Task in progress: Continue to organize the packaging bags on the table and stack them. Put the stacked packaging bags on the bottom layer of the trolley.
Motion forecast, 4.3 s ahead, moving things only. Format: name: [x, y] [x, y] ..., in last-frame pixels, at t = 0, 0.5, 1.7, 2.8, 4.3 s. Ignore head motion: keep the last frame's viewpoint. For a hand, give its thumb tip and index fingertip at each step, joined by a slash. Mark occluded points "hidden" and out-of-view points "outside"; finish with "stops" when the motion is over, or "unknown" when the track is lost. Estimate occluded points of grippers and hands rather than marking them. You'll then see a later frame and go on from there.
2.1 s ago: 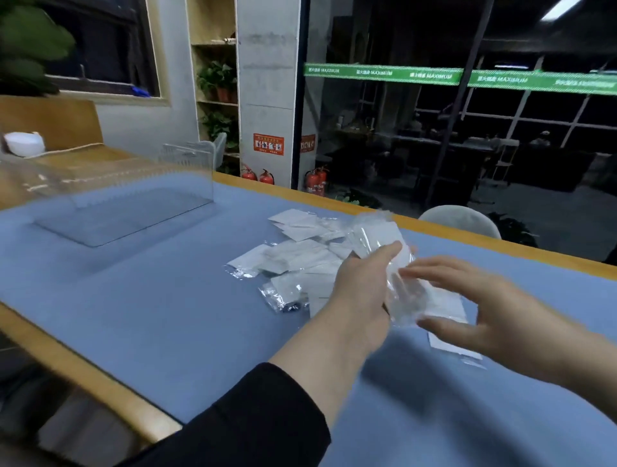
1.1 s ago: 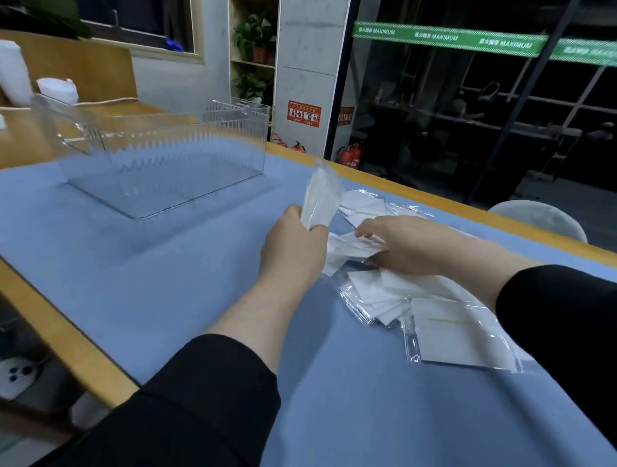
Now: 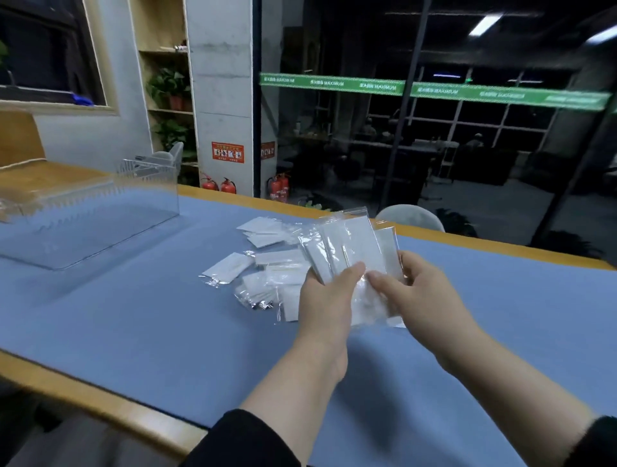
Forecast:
stack of white packaging bags: [347, 265] [467, 307] [534, 411] hidden hidden
left hand: [364, 266]/[353, 254] [496, 306]/[482, 292] [499, 347]/[518, 368] unknown
right hand: [370, 271]/[368, 264] [500, 346]/[502, 310] [552, 429]/[542, 392] unknown

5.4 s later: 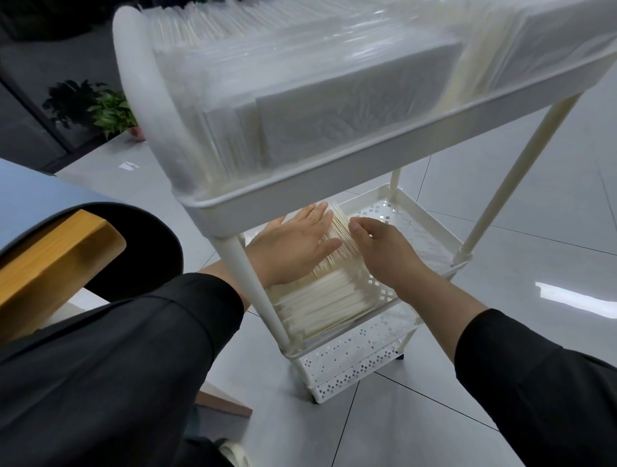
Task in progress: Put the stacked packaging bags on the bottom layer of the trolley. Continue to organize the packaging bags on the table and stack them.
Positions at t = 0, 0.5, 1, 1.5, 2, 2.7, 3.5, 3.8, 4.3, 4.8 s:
stack of white packaging bags: [337, 226] [334, 231] [317, 234] hidden hidden hidden hidden hidden hidden hidden
left hand: [337, 237]/[330, 208] [315, 226]/[314, 203] [274, 247]/[273, 226] unknown
right hand: [354, 219]/[347, 221] [363, 218]/[365, 237] [374, 217]/[362, 209] unknown

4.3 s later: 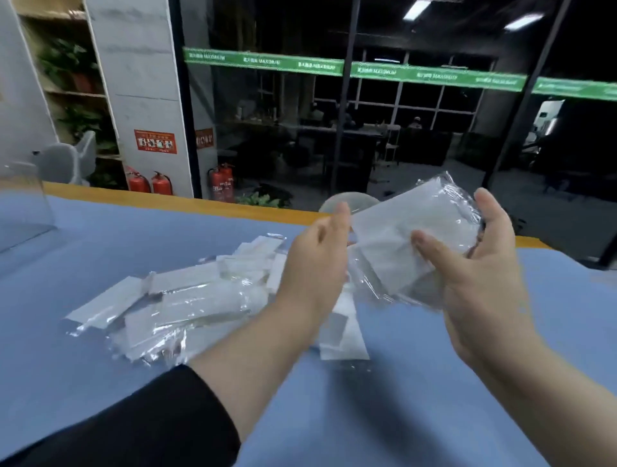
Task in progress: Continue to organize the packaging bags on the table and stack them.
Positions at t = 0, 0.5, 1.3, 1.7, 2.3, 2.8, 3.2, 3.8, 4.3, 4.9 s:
stack of white packaging bags: [415, 241] [446, 333] [451, 343] [435, 334] [444, 344] [437, 347] [461, 322] [145, 243] [168, 251] [141, 239]
small bunch of white packaging bags: hidden hidden hidden hidden hidden hidden [256, 254] [256, 254] [256, 254] [259, 227]
left hand: [349, 199]/[360, 238] [398, 292]/[411, 289] [427, 288]/[423, 313] [429, 285]/[413, 294] [422, 317]/[435, 346] [431, 285]/[429, 310] [455, 322]/[432, 283] [133, 249]/[122, 238] [144, 253]/[144, 247] [125, 239]/[117, 243]
right hand: [418, 230]/[471, 188] [452, 342]/[466, 322] [455, 346]/[464, 305] [452, 346]/[455, 342] [455, 340]/[478, 296] [454, 353]/[447, 341] [477, 335]/[471, 308] [291, 299]/[292, 256] [252, 292]/[238, 244] [266, 229]/[253, 232]

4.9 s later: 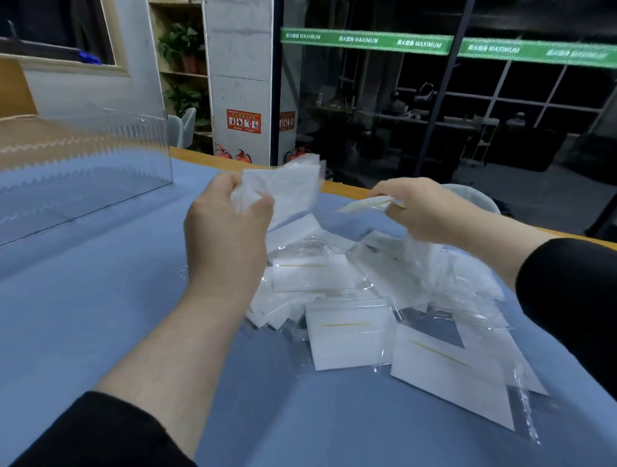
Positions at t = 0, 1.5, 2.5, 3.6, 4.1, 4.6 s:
stack of white packaging bags: [280, 193] outside outside outside outside outside
left hand: [264, 190]/[262, 191] outside outside outside outside outside
right hand: [392, 205]/[374, 207] outside outside outside outside outside

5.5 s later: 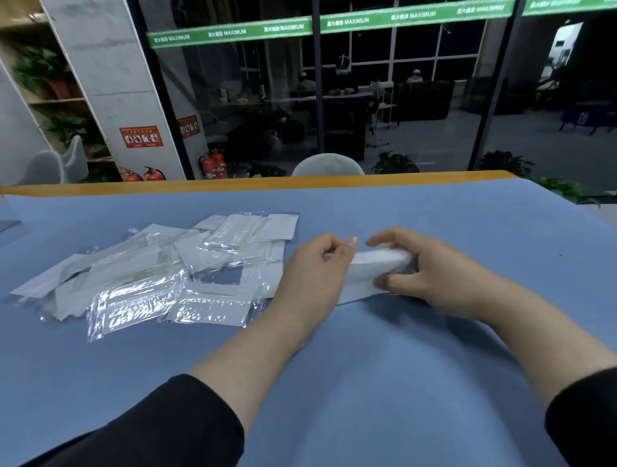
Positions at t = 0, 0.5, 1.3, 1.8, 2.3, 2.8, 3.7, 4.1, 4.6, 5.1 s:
stack of white packaging bags: [371, 272] [317, 221] [127, 208] [118, 205] [178, 226] [191, 230] [206, 222] [233, 225] [349, 271] [373, 275]
small bunch of white packaging bags: [234, 232] [234, 232] [220, 235] [222, 185] [297, 195] [323, 182] [283, 196] [256, 217] hidden hidden
left hand: [354, 234]/[347, 266] [297, 246]/[301, 225] [127, 212]/[114, 215] [121, 213]/[109, 209] [179, 230]/[167, 226] [190, 236]/[183, 227] [216, 217]/[231, 219] [229, 242]/[222, 219] [319, 207]/[319, 250] [330, 231]/[336, 241]
right hand: [377, 281]/[367, 248] [323, 238]/[314, 215] [218, 235]/[231, 234] [240, 184]/[235, 188] [292, 209]/[289, 201] [328, 192]/[330, 197] [273, 207]/[276, 206] [259, 189]/[312, 137] [357, 279]/[361, 246] [384, 284]/[378, 239]

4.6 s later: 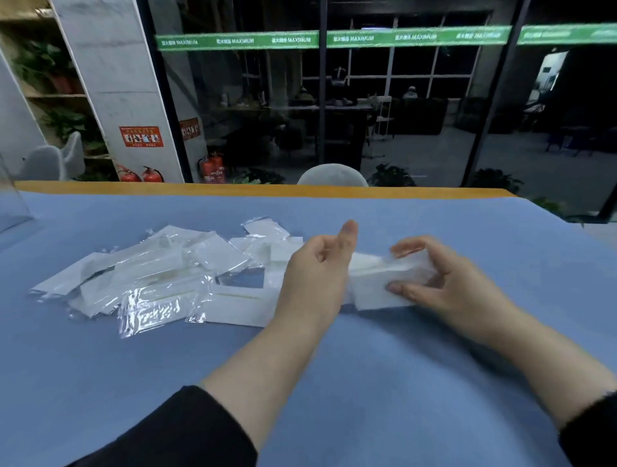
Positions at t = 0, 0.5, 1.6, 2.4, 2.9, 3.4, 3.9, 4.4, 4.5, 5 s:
stack of white packaging bags: [381, 279] [398, 284] [136, 219] outside outside [175, 246] [376, 246] [389, 254] [395, 254] [420, 241]
small bunch of white packaging bags: [106, 291] [106, 291] hidden [109, 273] [101, 210] [215, 218] [401, 229] hidden hidden hidden
white packaging bag: hidden hidden hidden hidden hidden hidden [440, 248] [499, 201] [480, 206] [442, 234]
left hand: [358, 219]/[353, 259] [359, 242]/[363, 251] [141, 207]/[137, 201] [1, 231]/outside outside [169, 213]/[178, 230] [400, 230]/[387, 226] [399, 239]/[388, 233] [406, 239]/[394, 229] [432, 231]/[410, 220]
right hand: [387, 287]/[391, 257] [408, 293]/[403, 251] [196, 225]/[208, 207] [133, 272]/[115, 254] [138, 210]/[150, 221] [226, 236]/[217, 239] [422, 238]/[419, 259] [522, 199]/[507, 214] [500, 208]/[486, 227] [430, 255]/[432, 232]

